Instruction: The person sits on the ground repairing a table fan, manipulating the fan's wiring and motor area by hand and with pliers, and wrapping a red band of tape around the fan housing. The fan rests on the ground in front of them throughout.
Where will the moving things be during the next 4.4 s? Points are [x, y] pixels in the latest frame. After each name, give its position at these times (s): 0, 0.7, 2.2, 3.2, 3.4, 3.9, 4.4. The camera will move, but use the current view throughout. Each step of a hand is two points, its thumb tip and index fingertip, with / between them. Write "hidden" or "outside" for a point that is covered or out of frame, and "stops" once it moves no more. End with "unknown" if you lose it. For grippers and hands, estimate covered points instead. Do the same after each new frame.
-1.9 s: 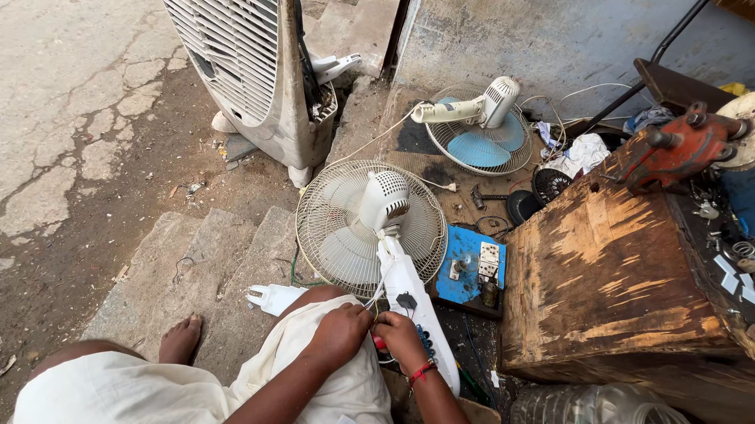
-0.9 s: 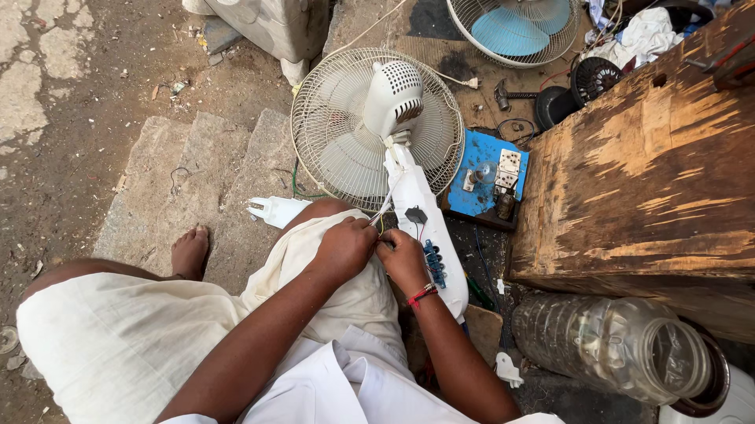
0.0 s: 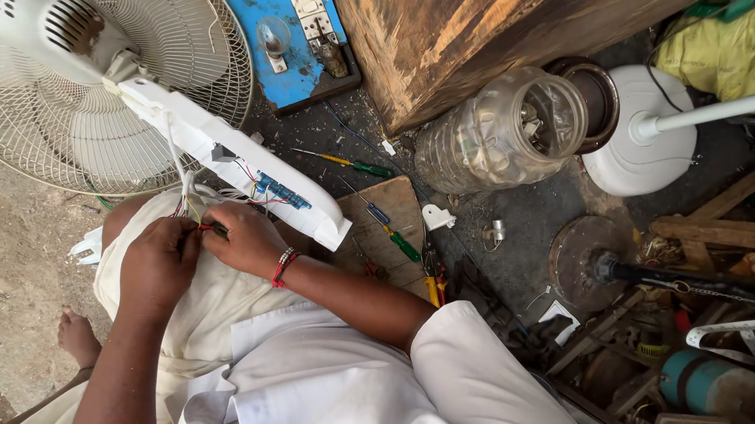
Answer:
red electrical tape roll: [210, 227] [222, 227] [244, 196] [233, 181] [236, 179] [230, 176] [236, 180]
orange-handled scissors: [370, 265] [370, 265] [327, 279] [252, 248] [252, 244] [245, 234] [237, 228]
bundle of fan wires: [189, 200] [187, 200] [216, 187] [210, 171] [211, 165] [203, 162] [202, 163]
left hand: [196, 234]/[189, 230] [201, 231]/[193, 230] [221, 212]/[228, 206] [219, 189]/[223, 188] [220, 180]/[224, 187] [213, 177]/[213, 178] [212, 177]/[210, 185]
right hand: [209, 236]/[209, 224] [329, 238]/[325, 234] [337, 289]/[330, 274] [260, 258]/[252, 247] [261, 254]/[251, 244] [249, 245]/[235, 231] [238, 241]/[226, 226]

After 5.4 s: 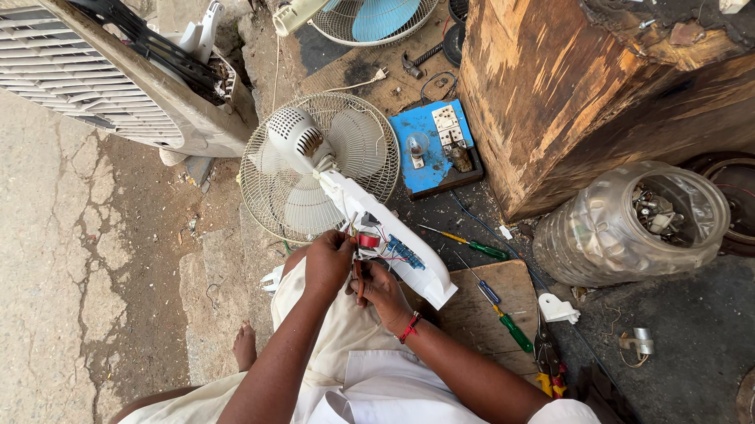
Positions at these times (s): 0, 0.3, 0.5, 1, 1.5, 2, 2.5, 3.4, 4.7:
orange-handled scissors: [359, 273] [358, 271] [358, 271] [358, 267] [360, 269] [358, 270] [358, 269] [433, 348] [466, 363]
right hand: [357, 282]/[354, 272] [356, 279]/[354, 270] [355, 280]/[355, 272] [355, 280]/[353, 271] [356, 279]/[354, 270] [357, 281]/[356, 274] [357, 281]/[355, 273] [447, 373]/[438, 350] [362, 249]/[354, 235]

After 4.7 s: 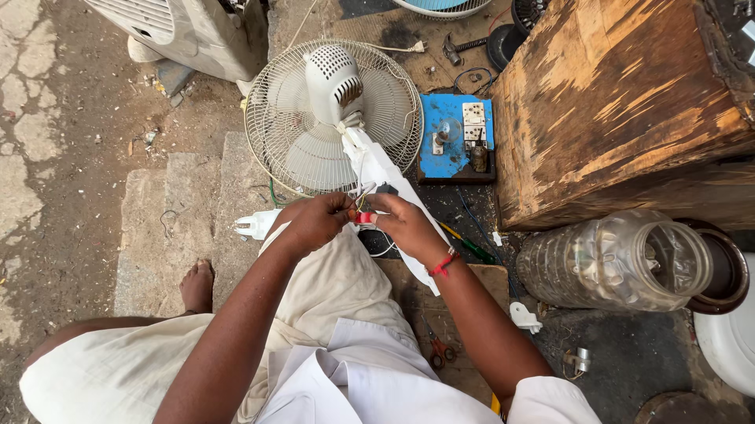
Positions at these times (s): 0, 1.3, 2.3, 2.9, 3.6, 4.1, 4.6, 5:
red electrical tape roll: [367, 218] [370, 227] [372, 281] [345, 303] stops
bundle of fan wires: [360, 198] [360, 198] [354, 206] [350, 203] [346, 199] [349, 198] [344, 194] [340, 195]
left hand: [356, 214]/[357, 217] [352, 210]/[349, 208] [346, 208]/[347, 212] [346, 206]/[349, 211] [342, 195]/[344, 195] [343, 200]/[343, 192] [337, 195]/[337, 186] [332, 198]/[333, 187]
right hand: [374, 217]/[367, 200] [362, 215]/[357, 215] [359, 284]/[358, 277] [345, 296]/[348, 272] [349, 206]/[348, 198] [354, 196]/[352, 198] [352, 199]/[348, 192] [343, 207]/[342, 199]

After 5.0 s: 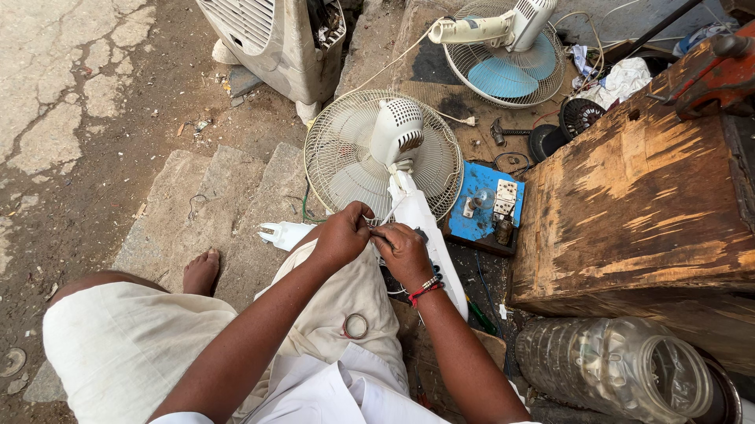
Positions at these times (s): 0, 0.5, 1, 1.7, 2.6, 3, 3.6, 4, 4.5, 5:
left hand: [364, 227]/[368, 217] [369, 237]/[366, 233] [367, 232]/[368, 229] [368, 232]/[364, 231] [370, 231]/[365, 228] [375, 234]/[371, 229] [343, 246]/[341, 237] [340, 271]/[338, 266] [341, 330]/[339, 315] [339, 323]/[338, 314]
right hand: [372, 238]/[374, 230] [374, 237]/[378, 232] [375, 232]/[379, 228] [376, 235]/[377, 229] [375, 232]/[378, 227] [379, 232]/[381, 228] [390, 245]/[393, 243] [397, 288]/[398, 277] [363, 316]/[365, 313] [361, 306]/[364, 306]

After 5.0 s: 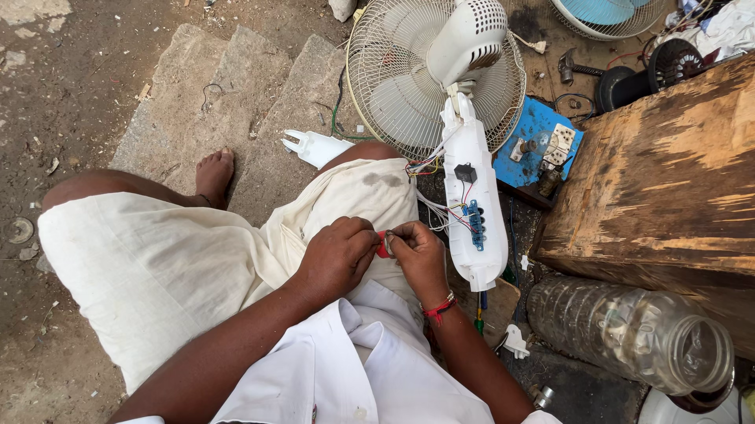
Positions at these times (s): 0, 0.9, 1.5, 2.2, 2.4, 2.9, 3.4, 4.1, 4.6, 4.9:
red electrical tape roll: [385, 244] [383, 246] [406, 246] [443, 183] [437, 185] [434, 190] [454, 178] [436, 191] stops
bundle of fan wires: [422, 168] [422, 168] [422, 168] [421, 169] [422, 170] [423, 160] [439, 166] [432, 162] stops
left hand: [373, 252]/[374, 243] [371, 241]/[368, 241] [394, 234]/[392, 233] [402, 175]/[408, 171] [405, 173]/[410, 170] [418, 158]/[421, 159] [433, 172]/[435, 171] [424, 178]/[424, 176] [419, 180]/[419, 175] [417, 179]/[420, 174]
right hand: [390, 236]/[392, 237] [386, 258]/[377, 241] [407, 239]/[403, 238] [446, 177]/[443, 175] [439, 181]/[436, 182] [436, 189]/[433, 188] [457, 172]/[455, 170] [438, 179]/[431, 179] [436, 177]/[428, 178] [430, 180]/[422, 183]

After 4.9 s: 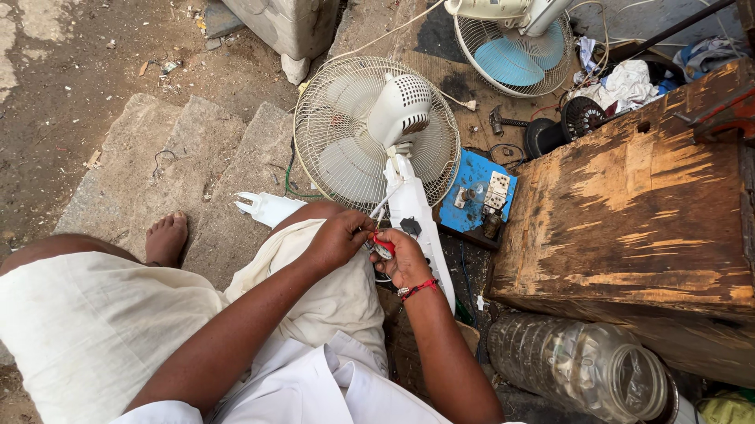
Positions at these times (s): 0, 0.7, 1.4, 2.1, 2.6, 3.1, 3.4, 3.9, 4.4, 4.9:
red electrical tape roll: [383, 247] [378, 242] [370, 242] [372, 242] [373, 239] [374, 240] [374, 238] stops
left hand: [368, 235]/[371, 230] [360, 231]/[359, 228] [359, 226]/[360, 223] [360, 231]/[360, 225] [350, 230]/[363, 221] [356, 238]/[367, 225] [355, 229]/[361, 219] [363, 226]/[361, 229] [361, 234]/[356, 228] [361, 217]/[360, 217]
right hand: [383, 234]/[376, 237] [377, 230]/[371, 230] [370, 227]/[365, 224] stops

